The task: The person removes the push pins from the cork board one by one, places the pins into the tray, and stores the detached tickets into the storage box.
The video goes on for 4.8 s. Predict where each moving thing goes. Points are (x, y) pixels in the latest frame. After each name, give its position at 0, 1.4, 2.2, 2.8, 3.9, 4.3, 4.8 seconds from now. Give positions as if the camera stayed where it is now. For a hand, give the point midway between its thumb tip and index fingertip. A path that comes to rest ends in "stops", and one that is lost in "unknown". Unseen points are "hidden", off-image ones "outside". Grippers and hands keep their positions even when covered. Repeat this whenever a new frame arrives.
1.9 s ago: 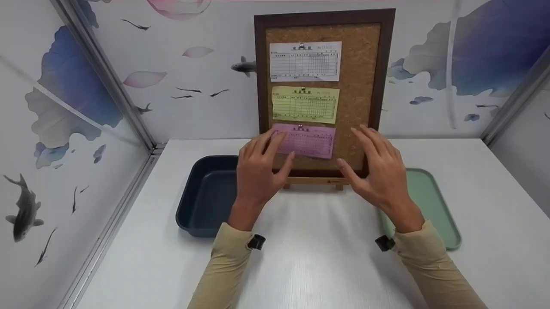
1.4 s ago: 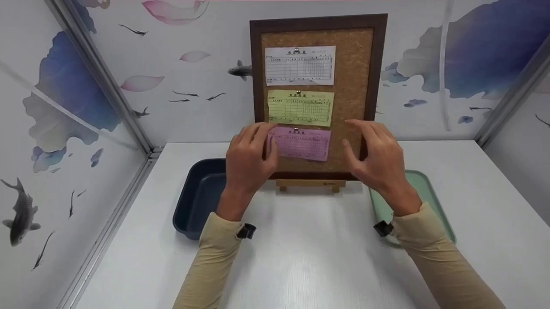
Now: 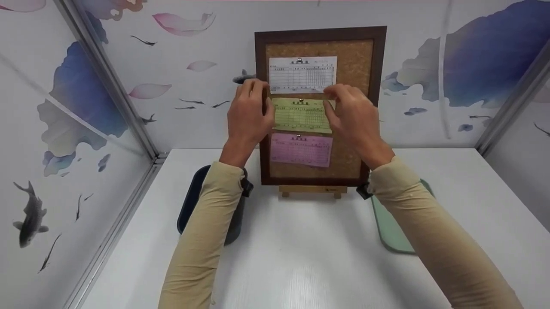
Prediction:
white paper ticket: (302, 75) (302, 75) (295, 75) stops
left hand: (273, 94) (280, 77) (278, 80) stops
right hand: (328, 100) (305, 69) (303, 62) stops

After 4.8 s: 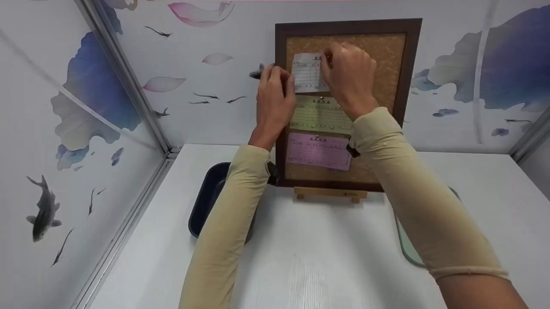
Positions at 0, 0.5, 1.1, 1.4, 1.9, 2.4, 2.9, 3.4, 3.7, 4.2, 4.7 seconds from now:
white paper ticket: (316, 73) (317, 74) (318, 77) (315, 79) (304, 79) (301, 88) (300, 107) (294, 120) (290, 125) (286, 137) (267, 174)
metal push pin: (323, 54) (325, 55) (340, 57) (349, 61) (373, 73) (400, 84) (418, 108) (437, 141) (446, 155) (438, 163) (433, 168)
left hand: (295, 80) (293, 82) (289, 83) (285, 85) (273, 90) (271, 101) (265, 118) (262, 136) (260, 142) (256, 148) (244, 154)
right hand: (328, 57) (329, 60) (344, 61) (355, 66) (378, 75) (407, 88) (421, 111) (442, 143) (449, 159) (442, 166) (437, 171)

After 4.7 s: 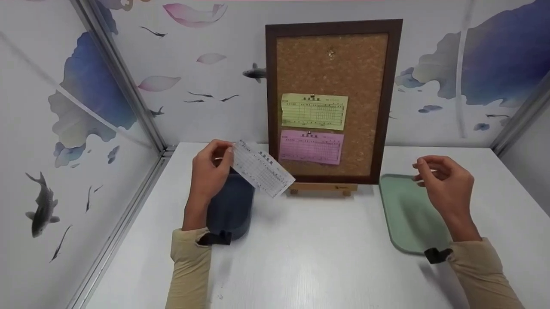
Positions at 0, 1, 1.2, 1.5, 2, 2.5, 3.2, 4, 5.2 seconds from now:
white paper ticket: (261, 168) (235, 188) (228, 188) (230, 194) (234, 200) (232, 203) (230, 195) stops
metal push pin: (418, 160) (401, 192) (402, 194) (403, 196) (402, 199) (404, 200) (400, 202) (400, 202) hidden
left hand: (238, 149) (226, 160) (225, 163) (229, 171) (230, 177) (229, 179) (232, 177) (234, 173) (283, 152)
right hand: (421, 163) (403, 193) (404, 194) (405, 196) (404, 199) (408, 200) (408, 201) (410, 182) (370, 159)

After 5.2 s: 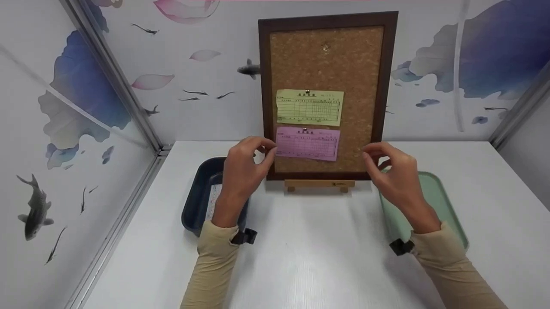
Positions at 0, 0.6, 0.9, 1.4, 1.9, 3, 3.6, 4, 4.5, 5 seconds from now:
left hand: (279, 149) (284, 127) (282, 116) (280, 106) (279, 102) (285, 104) (284, 105) (286, 107) stops
right hand: (367, 155) (350, 132) (342, 125) (327, 110) (318, 104) (312, 96) stops

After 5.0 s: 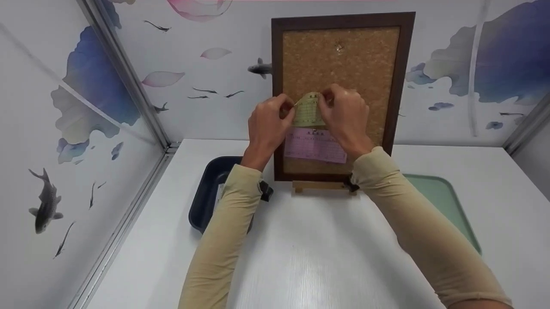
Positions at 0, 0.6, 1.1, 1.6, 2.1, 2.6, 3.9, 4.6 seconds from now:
yellow paper ticket: (312, 111) (316, 111) (320, 110) (312, 115) (308, 127) (291, 131) (241, 183) (232, 199)
metal push pin: (320, 94) (322, 97) hidden hidden hidden hidden (264, 210) (264, 210)
left hand: (298, 109) (299, 110) (293, 114) (286, 123) (280, 134) (267, 143) (221, 170) (230, 174)
right hand: (325, 97) (326, 101) (342, 100) (363, 106) (383, 116) (407, 143) (420, 179) (386, 189)

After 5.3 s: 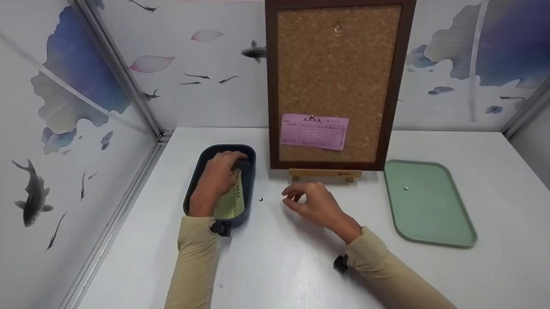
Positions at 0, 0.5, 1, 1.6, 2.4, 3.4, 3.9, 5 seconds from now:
metal push pin: (260, 199) (260, 199) (261, 198) (292, 197) (378, 177) (417, 185) (411, 188) hidden
left hand: (246, 165) (248, 162) (250, 164) (253, 160) (270, 141) (288, 123) stops
right hand: (288, 199) (270, 201) (267, 199) (297, 198) (381, 180) (419, 186) (413, 189) (385, 161)

